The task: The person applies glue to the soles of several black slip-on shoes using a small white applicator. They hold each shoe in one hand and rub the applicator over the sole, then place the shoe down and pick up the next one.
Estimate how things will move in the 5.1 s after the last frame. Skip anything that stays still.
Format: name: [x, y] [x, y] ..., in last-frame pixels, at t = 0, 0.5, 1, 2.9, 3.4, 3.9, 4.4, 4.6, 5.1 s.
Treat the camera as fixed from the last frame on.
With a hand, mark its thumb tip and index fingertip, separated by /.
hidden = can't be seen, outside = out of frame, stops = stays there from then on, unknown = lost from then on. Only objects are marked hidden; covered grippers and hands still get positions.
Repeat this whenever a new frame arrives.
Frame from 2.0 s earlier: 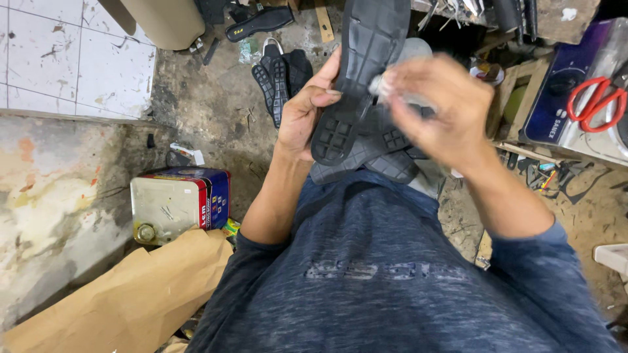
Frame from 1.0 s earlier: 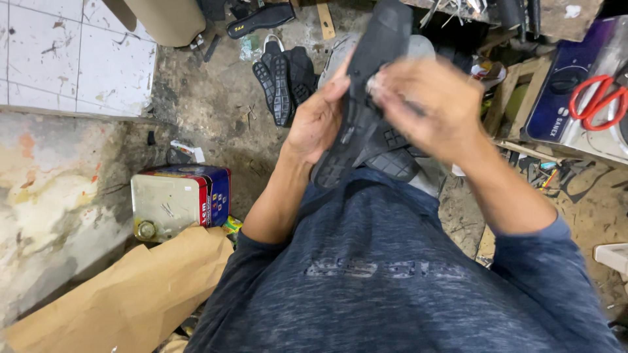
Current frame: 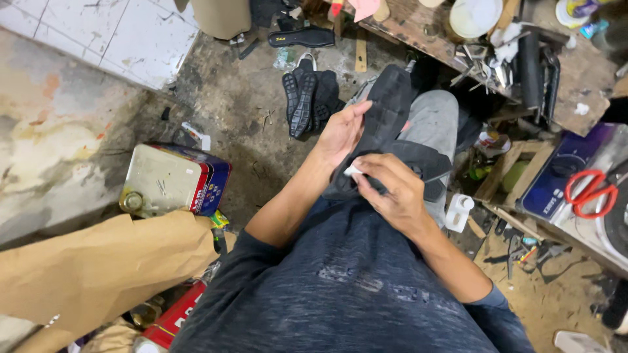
small white applicator wad: [353, 171] [413, 147] [432, 152] hidden hidden hidden [415, 98] [382, 132] [386, 132]
black rubber shoe sole: [375, 129] [326, 144] [288, 102] [339, 95] stops
black rubber shoe sole: hidden [369, 176] [369, 176] [360, 136] [348, 139] [387, 109] [405, 110] [405, 103] [402, 99]
left hand: [367, 103]/[395, 99] [315, 130]/[331, 129] [273, 96]/[282, 82] [343, 125]/[369, 108] [333, 131]/[352, 103] [369, 99]/[391, 70] [390, 91]/[408, 66] [386, 92]/[408, 62] [383, 87]/[405, 59]
right hand: [354, 182]/[357, 174] [416, 153]/[424, 142] [435, 157]/[445, 148] [503, 26]/[516, 26] unknown

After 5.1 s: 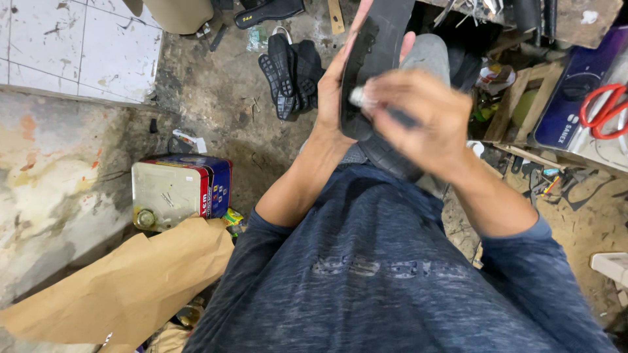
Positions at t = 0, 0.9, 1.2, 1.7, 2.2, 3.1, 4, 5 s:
small white applicator wad: [360, 97] [342, 123] [349, 123] [381, 73] [383, 94] [396, 56] [412, 47] [425, 2]
black rubber shoe sole: [375, 54] [358, 45] [348, 45] [355, 50] [349, 72] [359, 83] [360, 86] [370, 94]
left hand: [349, 45]/[369, 6] [328, 23]/[352, 9] [318, 19]/[359, 7] [321, 13]/[370, 5] [328, 36]/outside [342, 55]/[372, 12] [332, 76]/[378, 13] [342, 95]/[393, 26]
right hand: [372, 105]/[372, 91] [352, 138]/[353, 125] [360, 132]/[360, 120] [388, 86]/[392, 76] [390, 102]/[396, 86] [398, 79]/[402, 66] [433, 51]/[436, 38] [435, 22]/[445, 7]

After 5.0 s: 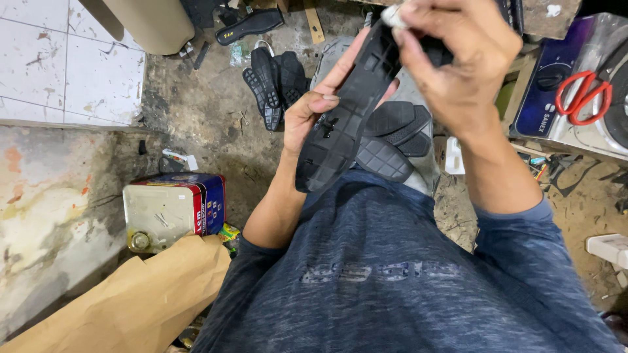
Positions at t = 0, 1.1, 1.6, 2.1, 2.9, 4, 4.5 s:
small white applicator wad: [394, 16] [324, 136] [320, 166] [321, 150] [404, 98] hidden hidden
black rubber shoe sole: [351, 103] [345, 96] [339, 91] [334, 94] [274, 82] stops
black rubber shoe sole: [387, 118] [387, 118] [387, 118] [387, 118] [387, 118] [312, 145] [302, 120]
left hand: [325, 106]/[367, 38] [283, 56]/[364, 30] [286, 54]/[344, 34] [287, 64]/[339, 47] [260, 84]/[241, 73] [283, 124]/[316, 114] [279, 120]/[296, 105]
right hand: [406, 33]/[412, 19] [335, 151]/[338, 141] [337, 173]/[339, 165] [330, 154]/[327, 145] [406, 106]/[415, 93] unknown

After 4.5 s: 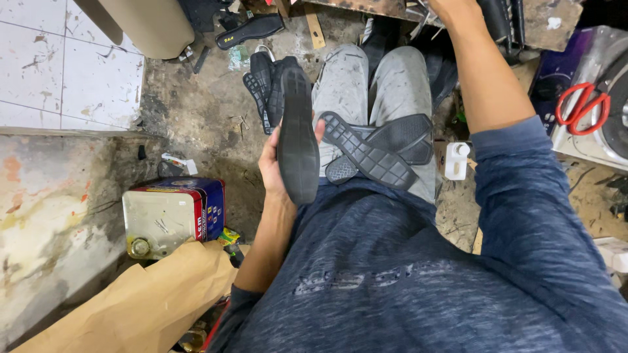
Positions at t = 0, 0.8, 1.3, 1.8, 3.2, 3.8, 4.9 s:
small white applicator wad: hidden [337, 79] [320, 121] [316, 130] [366, 78] [383, 66] [368, 57]
black rubber shoe sole: [297, 135] [345, 86] [340, 72] [336, 70] [330, 76] [304, 52] [349, 119]
left hand: [276, 130]/[292, 115] [319, 78]/[333, 44] [311, 61]/[328, 26] [308, 63]/[325, 35] [302, 61]/[334, 38] [264, 58]/[296, 23] [328, 120]/[343, 70]

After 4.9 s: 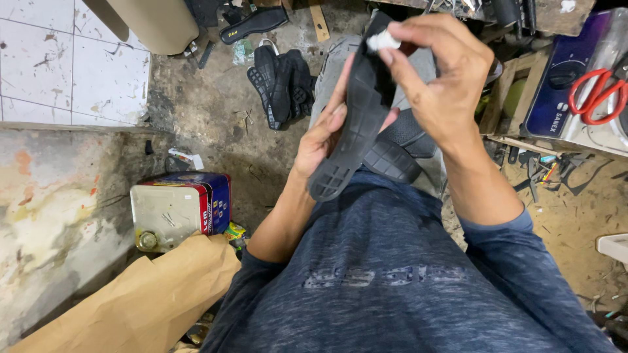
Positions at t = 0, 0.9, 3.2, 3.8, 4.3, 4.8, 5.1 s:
small white applicator wad: [383, 41] [337, 125] hidden [358, 59] [338, 102] [332, 140] [354, 105]
black rubber shoe sole: [361, 108] [348, 98] [335, 102] [354, 77] [350, 65] [333, 61] [334, 63]
left hand: [340, 109]/[354, 57] [290, 84]/[343, 54] [304, 104]/[328, 79] [313, 79]/[347, 51] [303, 69]/[341, 38] [313, 79]/[320, 29] [308, 80]/[317, 34]
right hand: [387, 52]/[394, 34] [348, 137]/[350, 124] unknown

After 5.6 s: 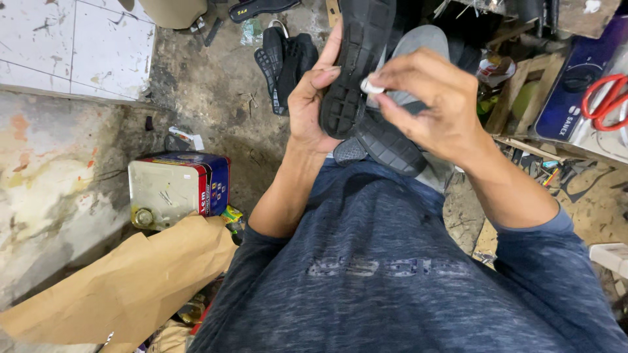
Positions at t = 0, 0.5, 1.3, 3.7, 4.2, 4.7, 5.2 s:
small white applicator wad: [371, 86] [376, 90] [409, 4] hidden hidden outside [348, 96]
black rubber shoe sole: [358, 51] [356, 76] [369, 87] [300, 57] stops
black rubber shoe sole: [386, 143] [386, 143] [386, 143] [317, 147] [315, 108] [370, 64] [369, 58]
left hand: [329, 77]/[349, 22] [339, 78]/[360, 37] [348, 89]/[373, 46] [273, 106]/[332, 104] [284, 101]/[313, 79] [340, 52]/[357, 17] [342, 53]/[357, 15]
right hand: [388, 85]/[389, 72] [388, 87]/[391, 75] [406, 20]/[414, 7] unknown

